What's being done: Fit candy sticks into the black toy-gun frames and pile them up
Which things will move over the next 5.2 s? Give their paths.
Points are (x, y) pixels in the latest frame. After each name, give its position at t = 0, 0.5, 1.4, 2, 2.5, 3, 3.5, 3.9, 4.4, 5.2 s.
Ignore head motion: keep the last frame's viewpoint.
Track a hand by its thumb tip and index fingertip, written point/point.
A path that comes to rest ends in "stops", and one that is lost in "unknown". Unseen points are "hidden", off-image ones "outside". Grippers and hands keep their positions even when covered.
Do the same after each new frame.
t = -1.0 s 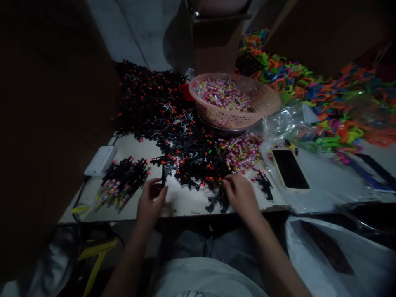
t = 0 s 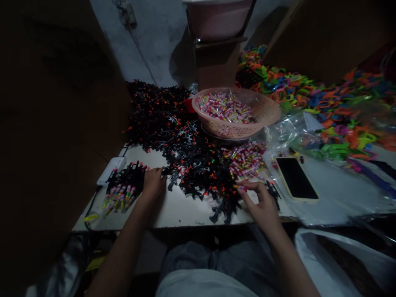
black toy-gun frame: (163, 172) (173, 204) (185, 211) (183, 211) (189, 215) (129, 182) hidden hidden hidden hidden
pink candy stick: (243, 187) (213, 208) (210, 218) (209, 221) (208, 224) hidden hidden hidden hidden hidden
black toy-gun frame: hidden hidden (175, 180) (175, 180) (175, 180) (175, 180) (175, 180) (168, 191) (182, 203) (184, 207)
pink candy stick: hidden hidden hidden hidden hidden hidden (246, 184) (224, 203) (202, 216) (210, 217)
left hand: (166, 176)/(164, 167) (178, 205)/(177, 194) (199, 218)/(190, 209) (201, 220)/(191, 210) (204, 219)/(204, 215) (142, 189)/(137, 182) (168, 182)/(164, 173) (173, 198)/(169, 193) (188, 209)/(183, 198) (200, 216)/(186, 200)
right hand: (241, 190)/(244, 188) (210, 214)/(205, 198) (210, 221)/(209, 219) (211, 225)/(209, 226) (207, 226)/(206, 230) (263, 190)/(256, 182) (244, 188)/(243, 184) (223, 204)/(216, 200) (201, 218)/(199, 216) (208, 220)/(211, 217)

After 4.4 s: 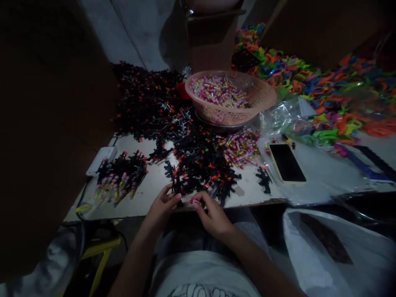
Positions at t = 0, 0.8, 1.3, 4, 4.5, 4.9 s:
pink candy stick: (196, 202) (203, 202) (198, 204) hidden hidden hidden
black toy-gun frame: hidden hidden hidden (161, 182) (153, 196) (162, 190)
pink candy stick: hidden hidden hidden hidden (210, 184) (197, 200)
left hand: (182, 196)/(177, 186) (194, 202)/(180, 187) (191, 200)/(185, 193) (167, 196)/(172, 190) (166, 202)/(169, 195) (181, 197)/(177, 191)
right hand: (195, 204)/(193, 202) (202, 205)/(204, 202) (199, 206)/(197, 204) unknown

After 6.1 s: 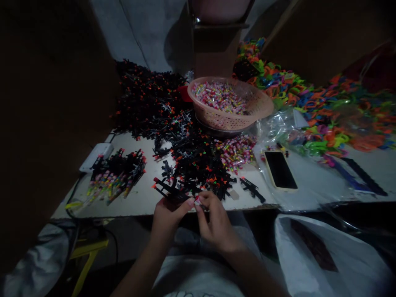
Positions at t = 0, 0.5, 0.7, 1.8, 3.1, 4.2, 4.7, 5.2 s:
black toy-gun frame: (173, 194) (169, 191) (129, 171) hidden hidden hidden hidden hidden
black toy-gun frame: (167, 172) (167, 172) (167, 172) hidden (177, 198) (178, 201) (179, 201) (119, 161)
pink candy stick: hidden hidden hidden (241, 172) (201, 206) (198, 208) (197, 210) hidden
left hand: (194, 199)/(186, 193) (184, 192)/(185, 190) (142, 173)/(139, 172) unknown
right hand: (200, 209)/(197, 206) (195, 201)/(198, 195) (231, 172)/(230, 169) (240, 174)/(242, 172) (201, 209)/(194, 192) (201, 212)/(198, 216) (195, 210)/(196, 214) (238, 171)/(239, 169)

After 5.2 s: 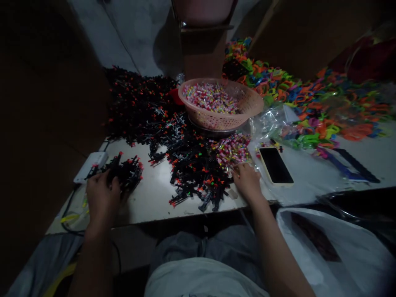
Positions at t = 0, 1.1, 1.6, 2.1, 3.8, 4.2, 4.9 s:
black toy-gun frame: (182, 196) (166, 206) (170, 205) (166, 208) (110, 175) hidden hidden
pink candy stick: hidden (189, 206) (186, 215) (189, 211) hidden hidden hidden
black toy-gun frame: hidden (179, 192) (179, 192) (179, 192) (179, 192) (178, 193) (181, 202)
pink candy stick: hidden hidden hidden hidden hidden (243, 167) (203, 206)
left hand: (117, 177)/(112, 170) (159, 207)/(157, 202) (177, 212)/(171, 197) (179, 215)/(172, 204) (121, 178)/(109, 169) (177, 200)/(175, 189) (183, 215)/(186, 206)
right hand: (234, 171)/(235, 168) (185, 211)/(182, 198) (184, 218)/(180, 213) (191, 212)/(187, 212) (242, 168)/(241, 165) (239, 168)/(241, 167) (198, 207)/(194, 206)

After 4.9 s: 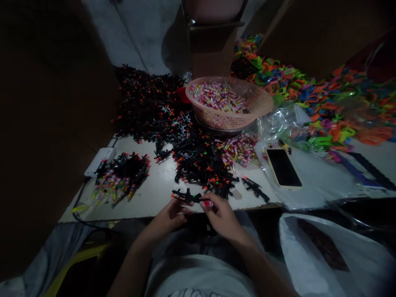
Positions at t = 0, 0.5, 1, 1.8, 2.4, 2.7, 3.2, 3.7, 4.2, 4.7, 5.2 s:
black toy-gun frame: (187, 197) (176, 198) (177, 200) (122, 175) hidden hidden hidden hidden hidden hidden hidden
pink candy stick: (208, 204) (201, 201) (198, 206) hidden hidden hidden hidden hidden hidden hidden hidden
black toy-gun frame: hidden hidden hidden (180, 171) (178, 174) (173, 177) (186, 204) (174, 197) (173, 202) stops
pink candy stick: hidden hidden hidden hidden (229, 173) (207, 193) (197, 198) (201, 204) (196, 207) (197, 210) (201, 208)
left hand: (187, 210)/(191, 202) (190, 203)/(187, 196) (193, 204)/(189, 197) (132, 178)/(127, 173) (179, 181)/(177, 171) (173, 184)/(172, 181) (183, 211)/(187, 211) (183, 203)/(186, 200) (190, 209)/(186, 202) stops
right hand: (203, 204)/(198, 203) (203, 202)/(199, 201) (198, 208)/(197, 207) (233, 170)/(231, 169) (232, 175)/(228, 171) (212, 194)/(206, 192) (195, 201)/(189, 192) (200, 205)/(197, 204) (197, 209)/(196, 209) (198, 212)/(197, 212) (203, 211)/(201, 210)

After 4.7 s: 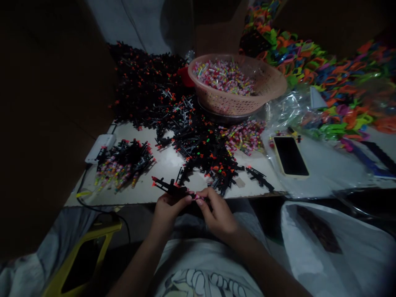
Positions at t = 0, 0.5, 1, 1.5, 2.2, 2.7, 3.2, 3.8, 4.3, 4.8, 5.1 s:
black toy-gun frame: (173, 190) (173, 190) (174, 191) (184, 188) (123, 162) hidden hidden hidden hidden hidden hidden
black toy-gun frame: (184, 173) (184, 173) (184, 173) (184, 173) (184, 173) (181, 174) (202, 193) (182, 178) (179, 183) stops
pink candy stick: hidden hidden hidden hidden hidden (253, 157) (212, 180) (208, 183) (207, 188) stops
left hand: (191, 197)/(187, 191) (192, 198)/(187, 190) (195, 198)/(190, 192) (201, 191)/(199, 185) (137, 168)/(132, 159) (184, 176)/(182, 168) (194, 190)/(196, 182) (188, 179)/(187, 176) (195, 188)/(185, 178) stops
right hand: (200, 199)/(198, 200) (205, 198)/(202, 198) (201, 199)/(200, 200) (203, 198)/(201, 198) (243, 156)/(244, 152) (249, 159)/(248, 155) (213, 184)/(206, 176) (209, 189)/(201, 171) (206, 191)/(205, 188) (207, 189)/(207, 190) (208, 190)/(208, 189)

